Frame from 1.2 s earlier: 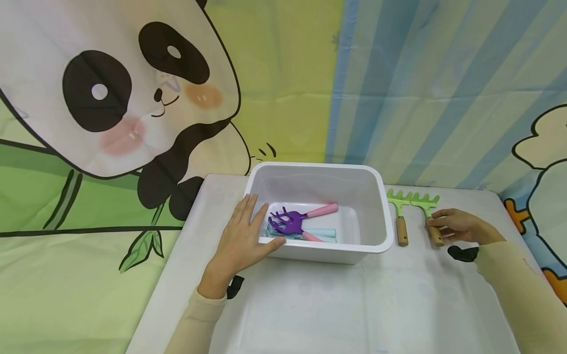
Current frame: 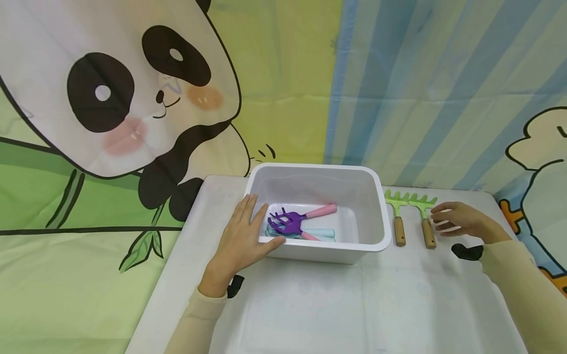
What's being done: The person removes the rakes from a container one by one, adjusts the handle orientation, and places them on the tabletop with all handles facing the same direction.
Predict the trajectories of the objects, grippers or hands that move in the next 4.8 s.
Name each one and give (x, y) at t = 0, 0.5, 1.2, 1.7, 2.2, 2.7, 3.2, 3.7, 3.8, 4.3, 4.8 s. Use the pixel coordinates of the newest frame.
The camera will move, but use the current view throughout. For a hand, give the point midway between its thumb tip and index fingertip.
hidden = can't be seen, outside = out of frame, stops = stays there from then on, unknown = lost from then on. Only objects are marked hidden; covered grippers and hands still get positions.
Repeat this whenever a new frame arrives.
right hand: (431, 215) (418, 199) (405, 187) (389, 179) (368, 176) (351, 177) (333, 182) (320, 189) (318, 191) (307, 198) (302, 203)

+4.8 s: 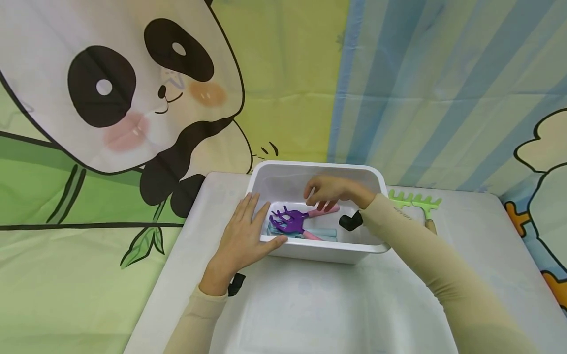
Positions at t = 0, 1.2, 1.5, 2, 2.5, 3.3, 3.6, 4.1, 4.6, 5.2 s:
purple rake with pink handle: (304, 232) (304, 232) (304, 232) (305, 232) (306, 231) (306, 227) (307, 224) (307, 219) (310, 214) (321, 204)
right hand: (305, 203) (308, 228) (307, 235) (307, 238) (310, 238) (310, 234) (309, 230) (310, 225) (313, 220) (324, 211)

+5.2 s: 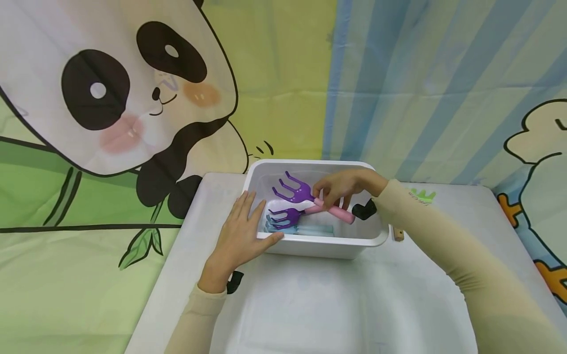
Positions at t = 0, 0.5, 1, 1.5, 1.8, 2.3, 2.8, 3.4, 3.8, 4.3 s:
purple rake with pink handle: (315, 201) (321, 196) (330, 191) (346, 187) (360, 186) (384, 189) (405, 191) (430, 201) (452, 206) (465, 213)
right hand: (319, 208) (326, 203) (335, 196) (351, 193) (364, 194) (388, 196) (409, 199) (435, 207) (454, 212) (464, 221)

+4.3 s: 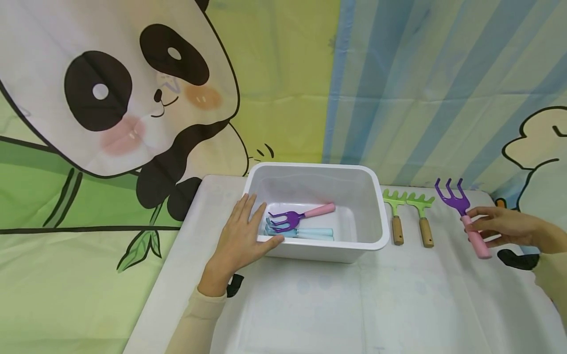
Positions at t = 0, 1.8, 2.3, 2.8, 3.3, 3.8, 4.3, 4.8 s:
purple rake with pink handle: (464, 217) (457, 232) (452, 232) stops
right hand: (464, 225) (459, 238) (460, 236) (455, 223) (440, 210) (431, 201) (419, 193) (395, 187)

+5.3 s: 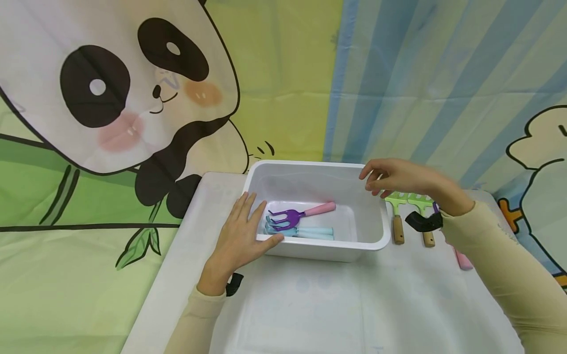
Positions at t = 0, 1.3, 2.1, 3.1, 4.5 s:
right hand: (363, 184) (310, 203) (301, 216) (305, 233) (308, 233)

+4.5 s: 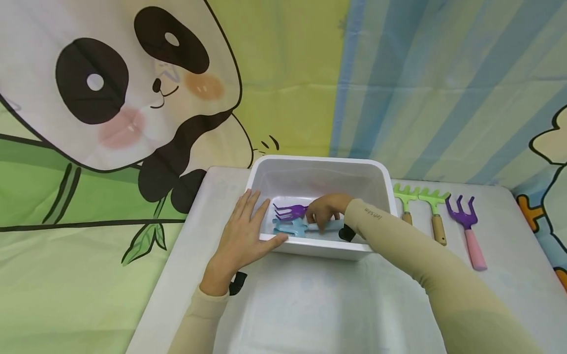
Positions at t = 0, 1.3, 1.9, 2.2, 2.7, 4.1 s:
light blue rake: (308, 227) (307, 211) (314, 204) (318, 200) (325, 197) (366, 192)
right hand: (314, 231) (310, 216) (318, 211) (322, 208) (329, 204) (370, 202)

